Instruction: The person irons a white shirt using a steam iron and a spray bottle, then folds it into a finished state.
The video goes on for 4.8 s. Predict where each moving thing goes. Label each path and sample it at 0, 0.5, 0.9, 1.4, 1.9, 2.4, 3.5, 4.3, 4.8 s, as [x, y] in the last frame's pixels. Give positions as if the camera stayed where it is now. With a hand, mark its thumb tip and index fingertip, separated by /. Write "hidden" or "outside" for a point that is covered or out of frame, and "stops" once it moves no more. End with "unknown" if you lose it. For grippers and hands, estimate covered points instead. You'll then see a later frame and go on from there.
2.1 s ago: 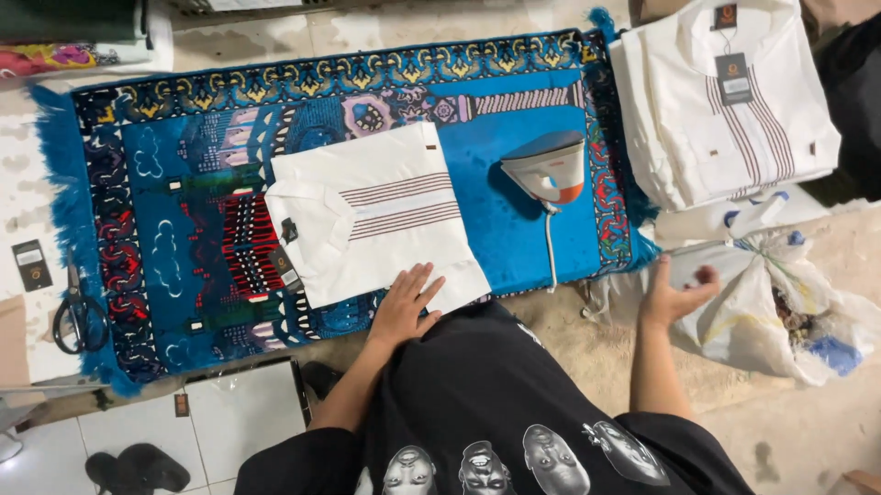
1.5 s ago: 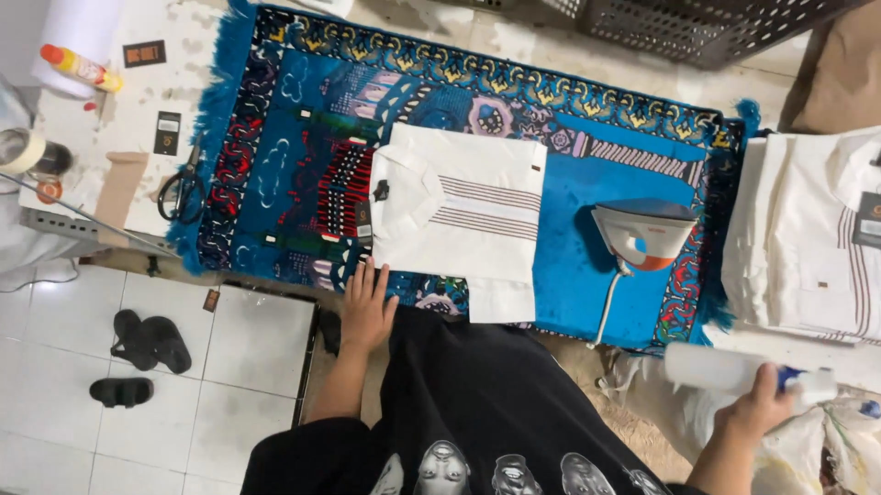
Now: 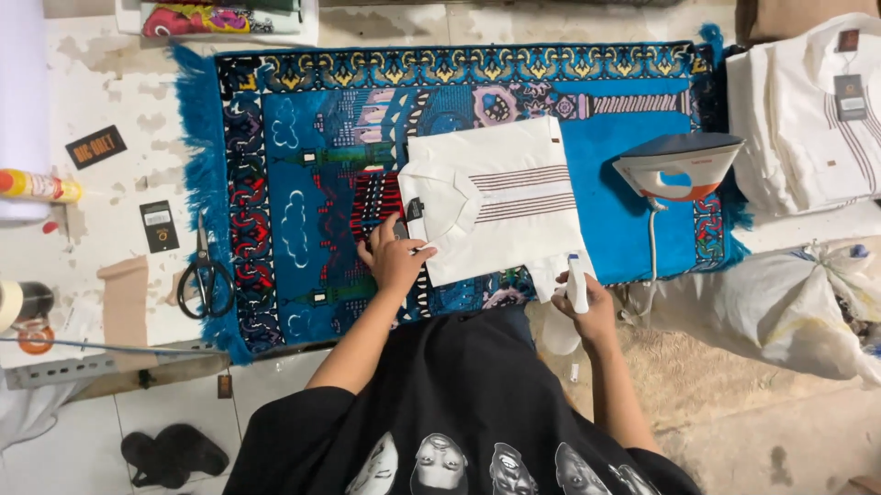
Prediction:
white spray bottle: [566, 311] [529, 277] [544, 255] [556, 273] [597, 311] [748, 240] [742, 230] stops
white and orange steam iron: [676, 168] [676, 168] [676, 168] [676, 168] [676, 168] [676, 168] [676, 168] [542, 226] [551, 225]
left hand: [432, 249]/[424, 245] [431, 247]/[422, 246] [429, 254]/[419, 247] [430, 266]/[423, 245] [429, 260]/[422, 244] [433, 252]/[426, 245] [432, 256]/[420, 245] [439, 258]/[423, 247] [447, 263]/[425, 247]
right hand: [551, 299]/[562, 283] [508, 270]/[519, 243] [535, 233]/[543, 221] [548, 258]/[558, 245] [579, 302]/[593, 282] [776, 219]/[782, 227] [658, 227]/[714, 213] [532, 235]/[548, 220] [542, 239]/[556, 222]

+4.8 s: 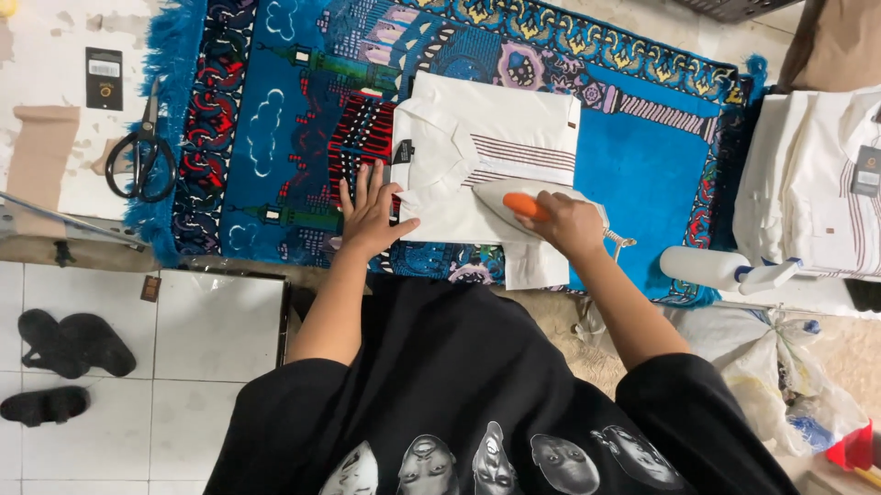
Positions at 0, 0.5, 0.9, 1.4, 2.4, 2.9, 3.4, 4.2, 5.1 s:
white and orange steam iron: [537, 212] [543, 216] [525, 212] [480, 217] [568, 234] [488, 220] [568, 218] [477, 230] [517, 136]
left hand: [417, 219]/[398, 195] [418, 224]/[399, 197] [417, 225]/[397, 195] [409, 249]/[383, 164] [383, 261]/[349, 175] stops
right hand: [524, 223]/[543, 209] [529, 234]/[549, 214] [514, 234]/[532, 213] [468, 239]/[482, 217] [555, 245]/[576, 236] [470, 244]/[489, 224] [553, 226]/[574, 214] [464, 256]/[477, 233] [502, 142]/[521, 126]

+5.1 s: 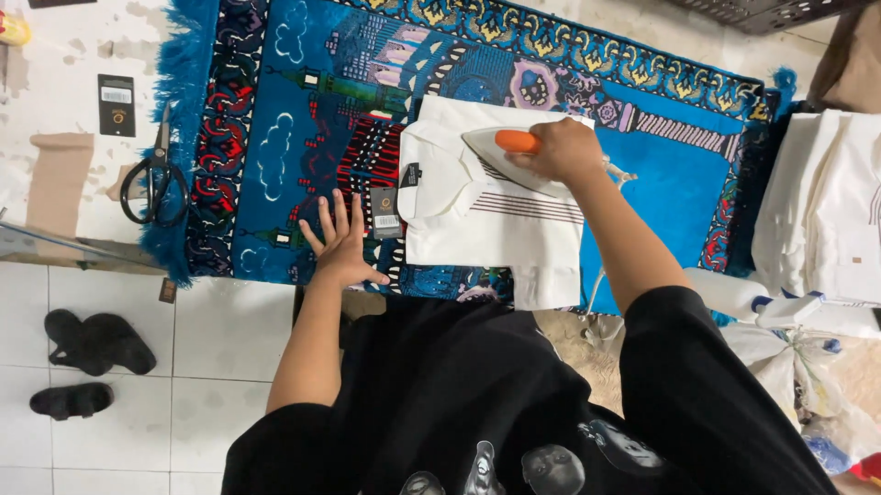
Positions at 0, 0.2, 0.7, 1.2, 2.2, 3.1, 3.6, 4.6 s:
white and orange steam iron: [527, 155] [493, 130] [566, 102] [569, 140] [694, 160] [699, 244] stops
right hand: [512, 161]/[532, 144] [476, 136]/[498, 116] [550, 95]/[584, 90] [557, 144]/[582, 126] [699, 153]/[715, 169] [553, 293]/[586, 290] [581, 284]/[564, 282] [528, 283]/[530, 254]

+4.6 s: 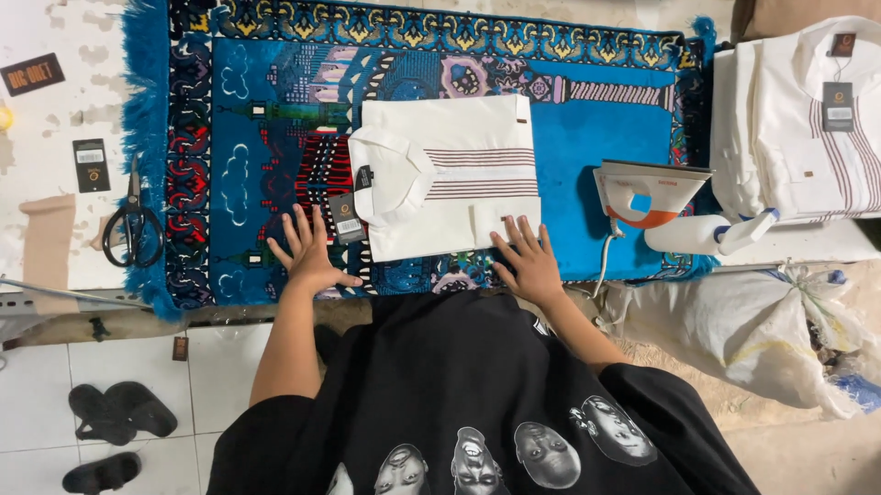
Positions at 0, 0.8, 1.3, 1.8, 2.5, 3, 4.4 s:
folded white shirt with maroon stripes: [446, 177] [446, 174] [448, 172] [448, 172] [450, 175] [458, 217] [468, 212]
left hand: [361, 282]/[315, 207] [486, 250]/[477, 245] [484, 249]/[470, 229] [500, 251]/[504, 211] [435, 272]/[445, 268] [451, 287]/[448, 278] [363, 186]/[405, 172]
right hand: [493, 262]/[488, 232] [534, 237]/[535, 232] [544, 231]/[558, 211] [528, 226]/[528, 195] [517, 207]/[524, 202] [487, 290]/[491, 291] [518, 259]/[529, 251]

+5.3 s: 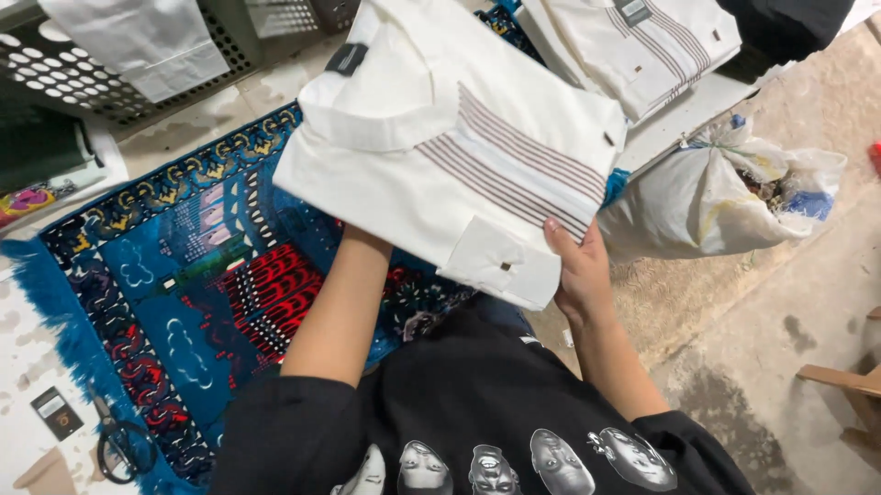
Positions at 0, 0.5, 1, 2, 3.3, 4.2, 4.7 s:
folded white shirt with maroon stripes: [454, 148] outside outside [629, 28] stops
left hand: [342, 242]/[377, 222] [511, 10]/[534, 14] outside outside [304, 334]/[264, 337] [277, 325]/[265, 318] [288, 216]/[300, 225]
right hand: [550, 217]/[560, 192] [741, 55]/[757, 41] [684, 60]/[691, 55] [695, 35]/[710, 16] [568, 244]/[581, 254] [428, 262]/[428, 252] outside

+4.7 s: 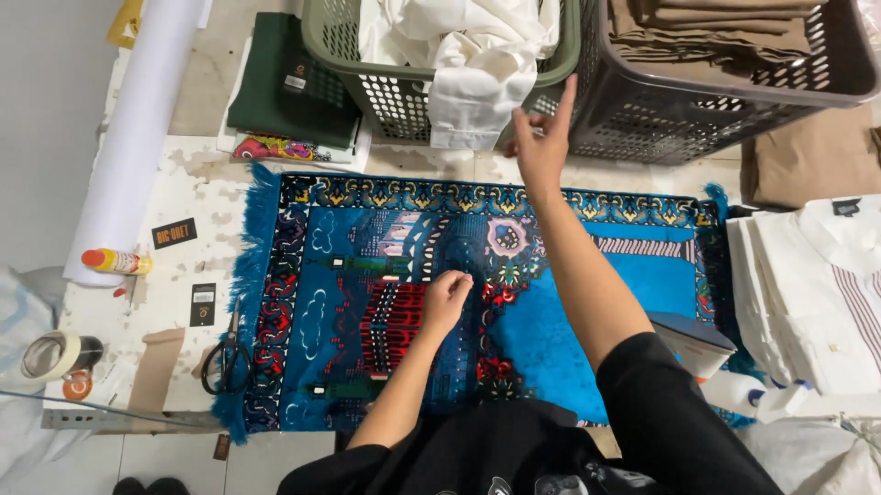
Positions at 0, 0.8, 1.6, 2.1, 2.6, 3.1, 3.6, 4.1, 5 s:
loose white long-sleeved shirt: [482, 66] [480, 132] [470, 314] [465, 354] [473, 372] [454, 386] [426, 379] [409, 372] [352, 308]
left hand: [468, 277]/[470, 287] [428, 201]/[450, 189] [423, 384]/[413, 355] [309, 448]/[304, 438] [457, 348]/[446, 324] [279, 318]/[274, 308] [298, 425]/[278, 440] [261, 416]/[260, 414] [211, 412]/[216, 410]
right hand: [519, 112]/[576, 77] [496, 361]/[491, 361] [527, 323]/[499, 324] [531, 382]/[538, 375] [542, 397]/[560, 410] [563, 398]/[559, 400] [553, 370]/[550, 381] [517, 249]/[526, 242] [519, 291]/[519, 290]

